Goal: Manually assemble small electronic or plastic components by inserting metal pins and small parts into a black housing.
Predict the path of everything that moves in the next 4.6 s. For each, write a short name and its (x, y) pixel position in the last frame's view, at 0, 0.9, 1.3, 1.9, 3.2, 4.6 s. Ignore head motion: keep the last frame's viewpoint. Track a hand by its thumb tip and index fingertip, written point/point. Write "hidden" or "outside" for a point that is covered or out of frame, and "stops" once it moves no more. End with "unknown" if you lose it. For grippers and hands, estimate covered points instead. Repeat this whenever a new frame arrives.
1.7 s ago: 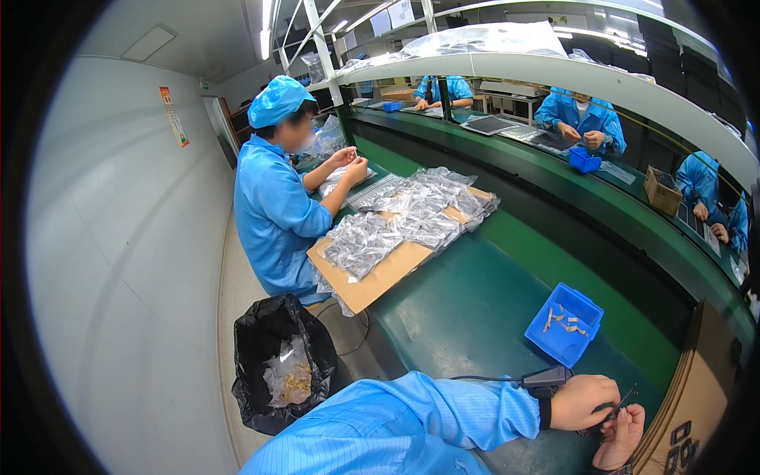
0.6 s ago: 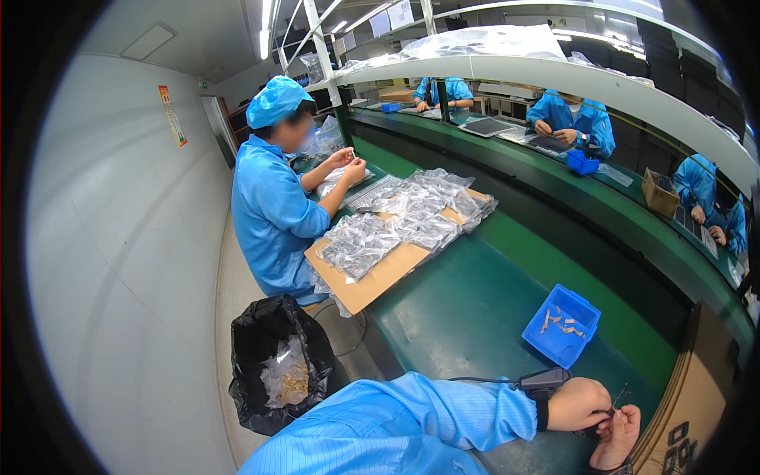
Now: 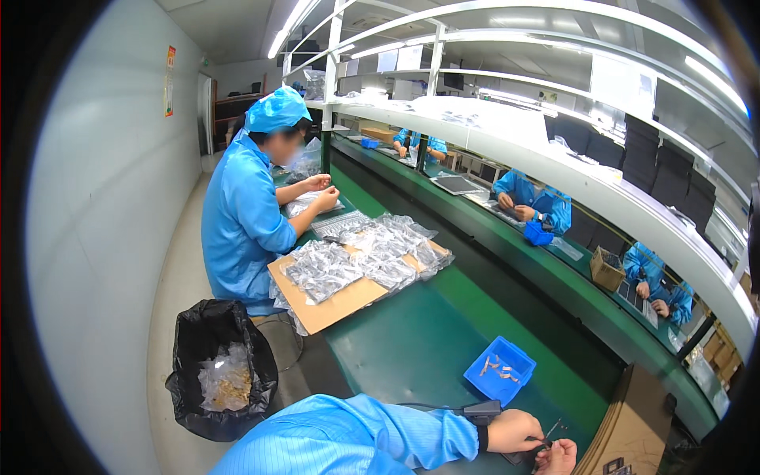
small tan backing strip: hidden (549, 437) (551, 434) (552, 386) (537, 365) (537, 375)
left hand: (536, 444)/(536, 439) (541, 438)/(536, 437) (543, 435)/(539, 433) (547, 389)/(548, 397) (528, 366)/(535, 373) (529, 373)/(533, 383)

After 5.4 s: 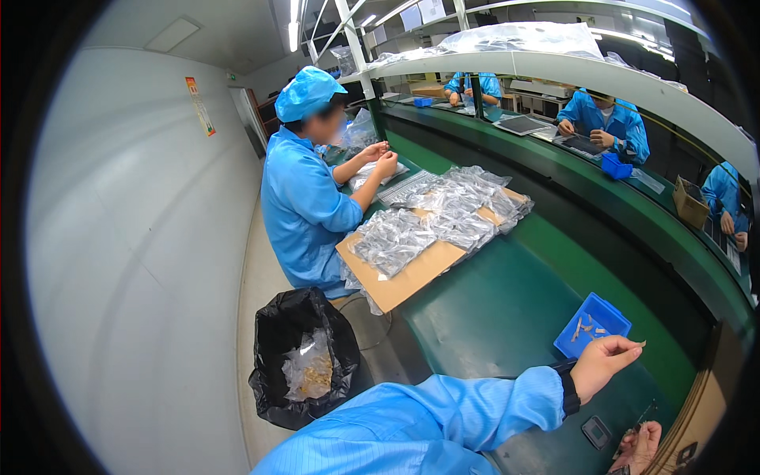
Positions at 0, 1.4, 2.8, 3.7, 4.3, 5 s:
small tan backing strip: (641, 344) (638, 346) (638, 341) (628, 332) (634, 335) (637, 339)
left hand: (636, 351)/(641, 346) (635, 352)/(630, 353) (630, 340)/(635, 339) (622, 330)/(625, 338) (628, 338)/(628, 337) (631, 345)/(636, 340)

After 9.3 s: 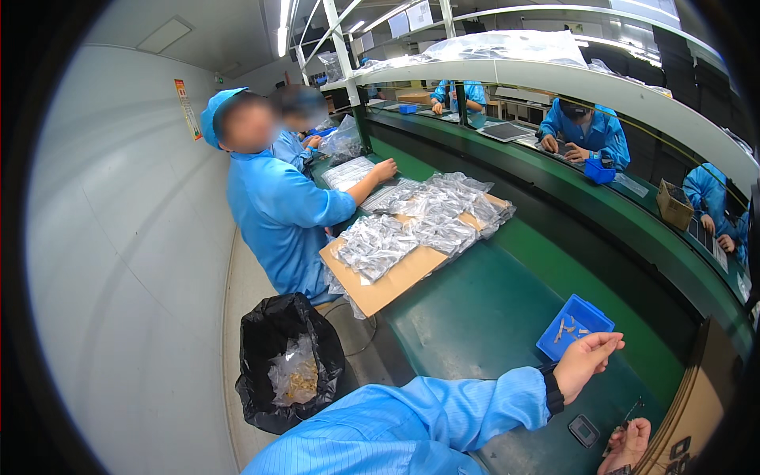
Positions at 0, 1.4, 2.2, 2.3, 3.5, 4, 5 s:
small tan backing strip: (622, 340) (602, 315) hidden hidden hidden hidden hidden
left hand: (614, 342)/(620, 338) (598, 323)/(604, 323) (624, 382)/(630, 371) (624, 390)/(632, 376) (618, 411)/(619, 406) (620, 411)/(622, 405) (621, 408)/(626, 402)

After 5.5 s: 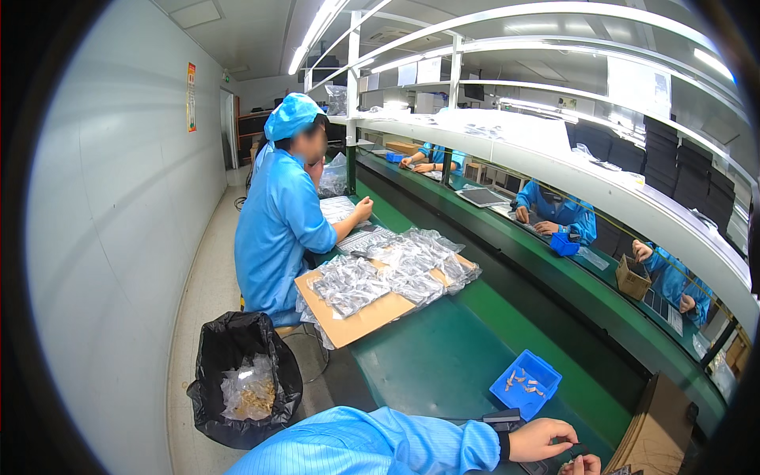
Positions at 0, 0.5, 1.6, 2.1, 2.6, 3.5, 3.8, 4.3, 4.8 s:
left hand: (568, 447)/(571, 443) (569, 447)/(571, 443) (567, 450)/(570, 446) (566, 455)/(568, 450) (564, 458)/(566, 453) (562, 464)/(566, 456) stops

